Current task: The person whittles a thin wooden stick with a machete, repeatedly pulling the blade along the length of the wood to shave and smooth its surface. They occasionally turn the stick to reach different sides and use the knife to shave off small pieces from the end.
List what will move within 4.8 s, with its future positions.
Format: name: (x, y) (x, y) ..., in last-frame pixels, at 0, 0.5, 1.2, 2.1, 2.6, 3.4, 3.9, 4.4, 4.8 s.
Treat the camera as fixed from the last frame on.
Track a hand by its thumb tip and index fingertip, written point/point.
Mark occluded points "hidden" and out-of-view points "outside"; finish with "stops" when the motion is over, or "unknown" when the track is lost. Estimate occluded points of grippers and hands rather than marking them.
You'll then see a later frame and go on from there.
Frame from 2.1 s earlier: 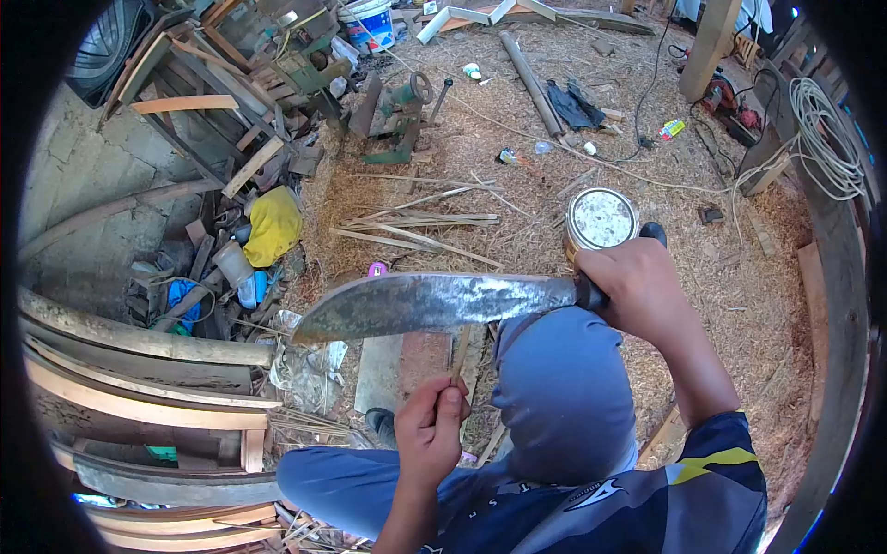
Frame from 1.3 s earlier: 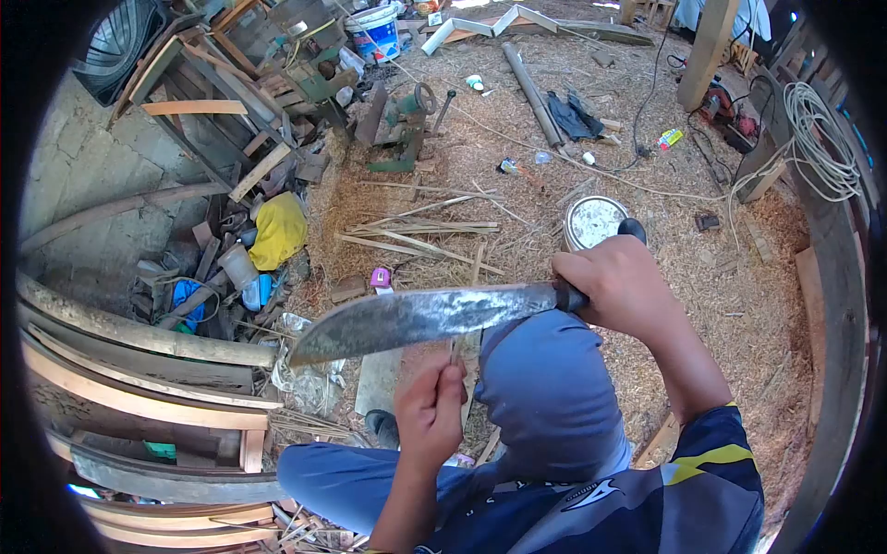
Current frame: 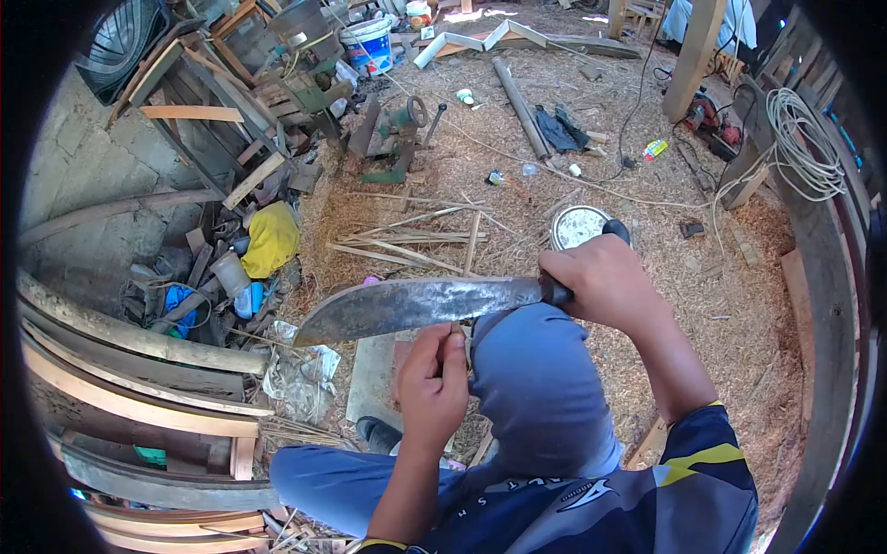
machete with black handle: (464, 298) (478, 303) (468, 299) (480, 291) (471, 302) (435, 121) (299, 307) (321, 309) (332, 335)
thin wooden stick: (462, 316) (448, 364) (466, 323) (455, 361) (454, 341) (338, 345) (354, 366) (343, 359) (349, 374)
left hand: (456, 338)/(458, 330) (447, 386)/(449, 382) (465, 342)/(467, 335) (454, 381)/(452, 375) (456, 366)/(455, 359) (333, 344)/(327, 341) (345, 351)/(342, 348) (344, 354)/(337, 347) (331, 351)/(333, 342)
right hand: (560, 293)/(558, 274) (573, 292)/(571, 273) (562, 291)/(563, 275) (575, 292)/(575, 273) (567, 297)/(564, 276) (481, 241)/(506, 242) (350, 385)/(371, 380) (370, 379)/(390, 376) (370, 398)/(394, 394)

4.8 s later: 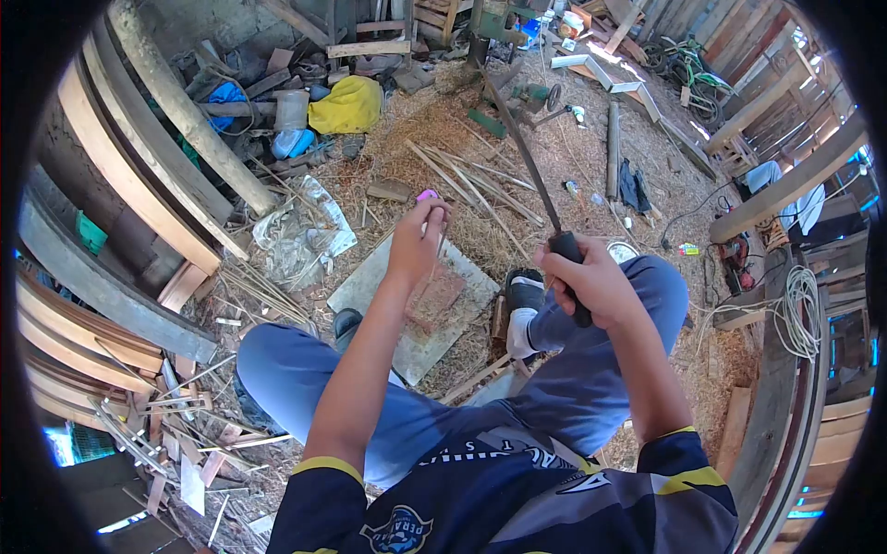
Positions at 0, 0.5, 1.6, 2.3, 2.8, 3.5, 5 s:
machete with black handle: (541, 187) (550, 198) (443, 254) (384, 278) (374, 287) (379, 286) (408, 286)
thin wooden stick: (441, 244) (456, 256) (398, 253) (378, 277) (390, 275) (402, 277) (412, 278)
left hand: (445, 212)/(445, 207) (460, 235)/(464, 231) (381, 243)/(382, 233) (367, 281)/(364, 275) (357, 290)/(356, 278) (372, 295)/(374, 286) (381, 298)/(383, 289)
right hand: (535, 256)/(548, 267) (537, 261)/(549, 268) (441, 297)/(440, 307) (407, 326)/(410, 327) (404, 324)/(406, 329) (416, 317)/(427, 331) (428, 316)/(435, 332)

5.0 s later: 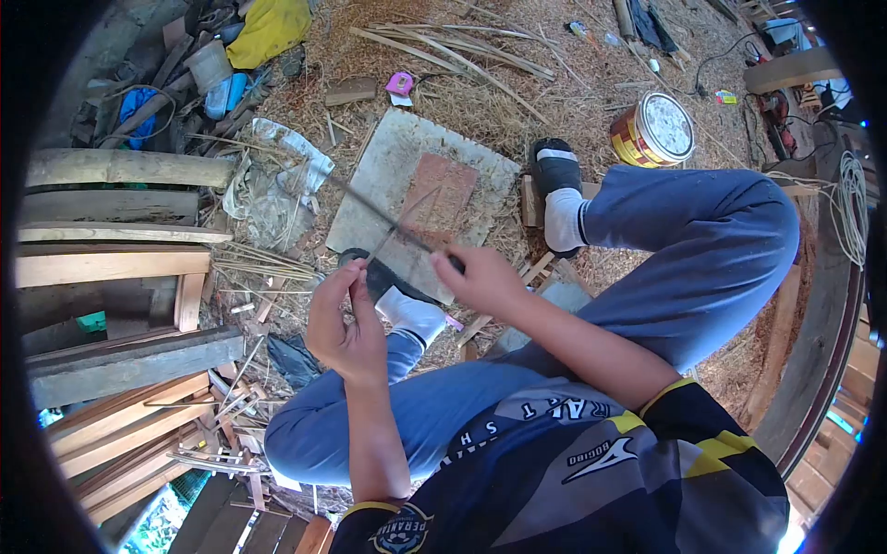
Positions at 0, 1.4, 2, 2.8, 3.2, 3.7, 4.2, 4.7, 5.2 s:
machete with black handle: (396, 226) (432, 211) (409, 228) (449, 212) (441, 209) (449, 212) (446, 215) (431, 222) (454, 216)
thin wooden stick: (389, 233) (350, 226) (342, 222) (338, 218) (334, 224) (334, 226) (336, 228) stops
left hand: (358, 277)/(353, 268) (304, 242)/(310, 232) (306, 225)/(298, 223) (303, 216)/(303, 217) (299, 222)/(298, 224) (301, 223)/(301, 226) (308, 224)/(308, 226) (306, 229)/(305, 232) (301, 233)/(301, 238)
right hand: (433, 261)/(450, 272) (469, 236)/(488, 244) (449, 251)/(469, 255) (479, 236)/(500, 246) (474, 234)/(495, 242) (479, 236)/(500, 249) (483, 240)/(504, 247) (471, 249)/(490, 254) (485, 241)/(507, 249)

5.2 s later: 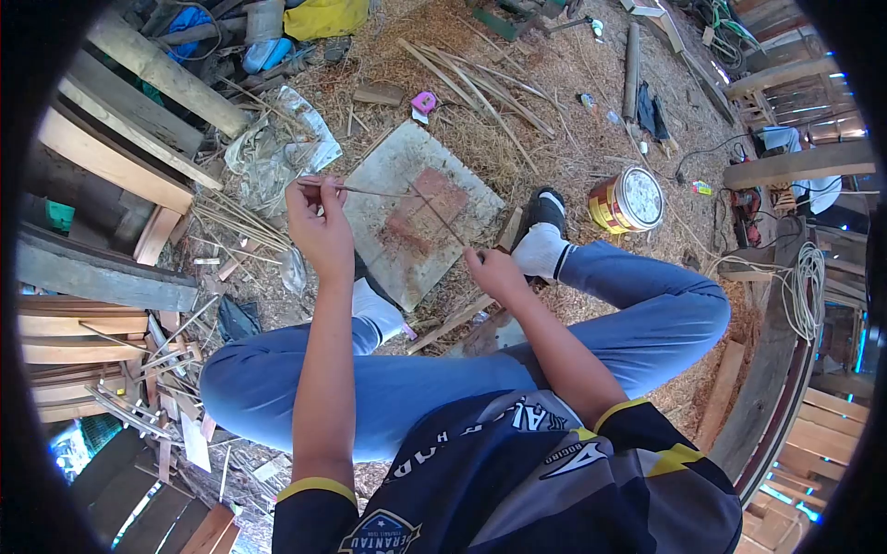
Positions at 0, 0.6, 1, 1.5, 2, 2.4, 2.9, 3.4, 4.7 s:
machete with black handle: (445, 223) (437, 219) (440, 221) (455, 223) (463, 227) (462, 229) (456, 225) (454, 224) (590, 147)
thin wooden stick: (355, 190) (354, 190) (359, 188) (361, 186) (370, 188) (366, 191) (371, 188) (368, 191) (429, 158)
left hand: (328, 179)/(325, 184) (326, 177)/(321, 180) (332, 174)/(325, 177) (333, 171)/(327, 172) (338, 174)/(330, 177) (329, 182)/(322, 190) (338, 177)/(327, 185) (332, 181)/(323, 189) (287, 189)/(274, 198)
right hand: (467, 250)/(481, 265) (462, 248)/(477, 261) (467, 246)/(482, 259) (478, 245)/(492, 264) (480, 248)/(496, 263) (476, 251)/(488, 266) (475, 246)/(486, 263) (470, 247)/(482, 267) (559, 156)/(550, 177)

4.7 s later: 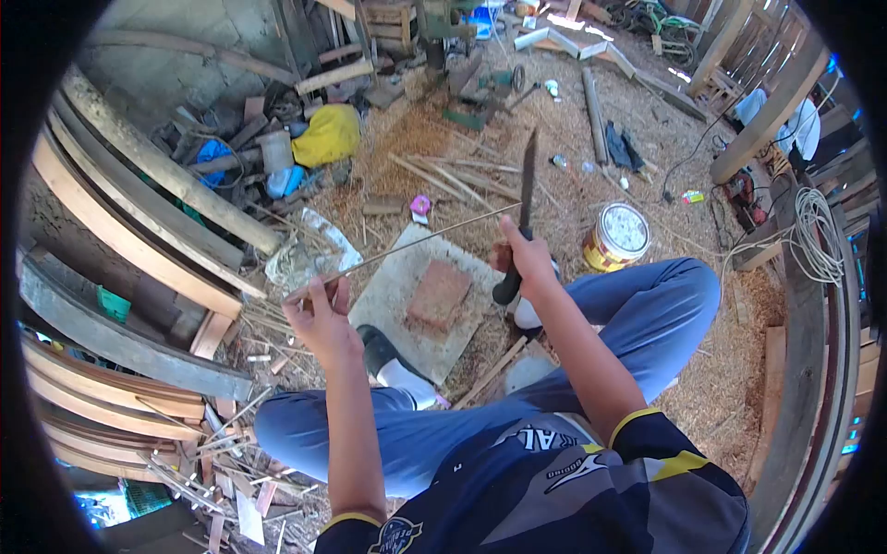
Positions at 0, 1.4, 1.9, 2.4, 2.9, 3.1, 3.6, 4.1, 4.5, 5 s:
machete with black handle: (527, 205) (542, 112) (561, 190) (560, 198) (563, 197) (570, 195) (576, 200) (580, 195) (573, 195) (565, 191)
thin wooden stick: (402, 248) (541, 155) (577, 173) (582, 180) (577, 181) (553, 245) (565, 234) (545, 262) (546, 247) (573, 180)
left hand: (314, 280)/(307, 287) (536, 174)/(544, 183) (557, 200)/(562, 215) (570, 210)/(570, 225) (559, 223)/(563, 240) (543, 264)/(544, 280) (558, 246)/(558, 266) (542, 273)/(542, 296) (541, 264)/(541, 279) (558, 219)/(563, 235)
right hand: (503, 221)/(505, 239) (599, 162)/(597, 157) (607, 195)/(612, 195) (607, 202)/(618, 206) (612, 204)/(621, 208) (619, 204)/(626, 210) (621, 204)/(628, 210) (624, 204)/(631, 210) (619, 203)/(628, 208) (612, 200)/(621, 207)

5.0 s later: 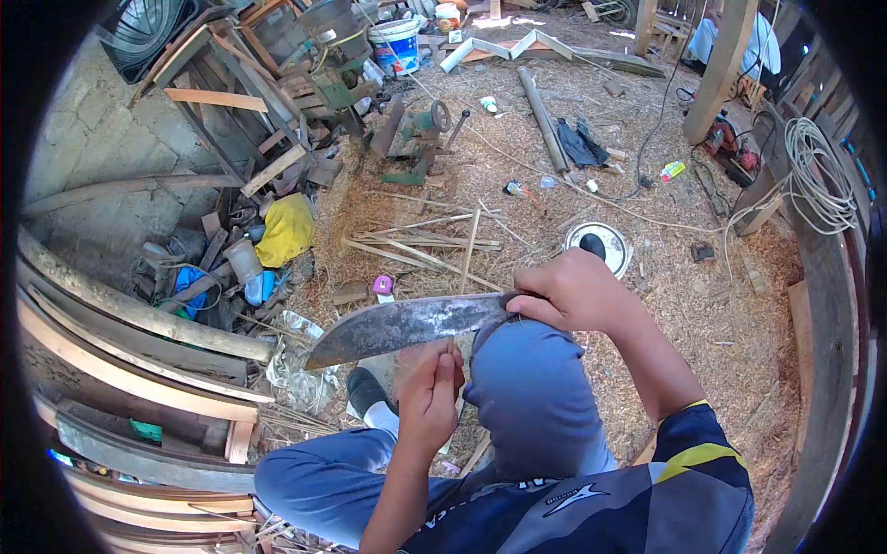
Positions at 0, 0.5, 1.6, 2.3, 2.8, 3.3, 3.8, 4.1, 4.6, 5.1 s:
machete with black handle: (450, 314) (463, 299) (447, 316) (465, 303) (450, 313) (457, 305) (456, 308) (451, 311) (467, 296) (458, 314)
thin wooden stick: (462, 291) (450, 381) (472, 289) (453, 381) (451, 338) (447, 364) (467, 287) (449, 344) (452, 358) (452, 357)
left hand: (446, 353)/(462, 363) (444, 403)/(449, 398) (455, 347)/(461, 341) (444, 406)/(449, 406) (445, 363)/(454, 370) (441, 392)/(445, 390) (454, 350)/(462, 360) (442, 371)/(446, 377) (446, 388)/(455, 393) (445, 390)/(454, 395)
right hand: (510, 310)/(537, 298) (525, 301)/(550, 295) (505, 311)/(534, 301) (528, 301)/(550, 298) (508, 312)/(537, 302) (519, 303)/(546, 297) (515, 308)/(541, 300) (511, 309)/(537, 300) (531, 303)/(551, 296) (516, 309)/(540, 298)

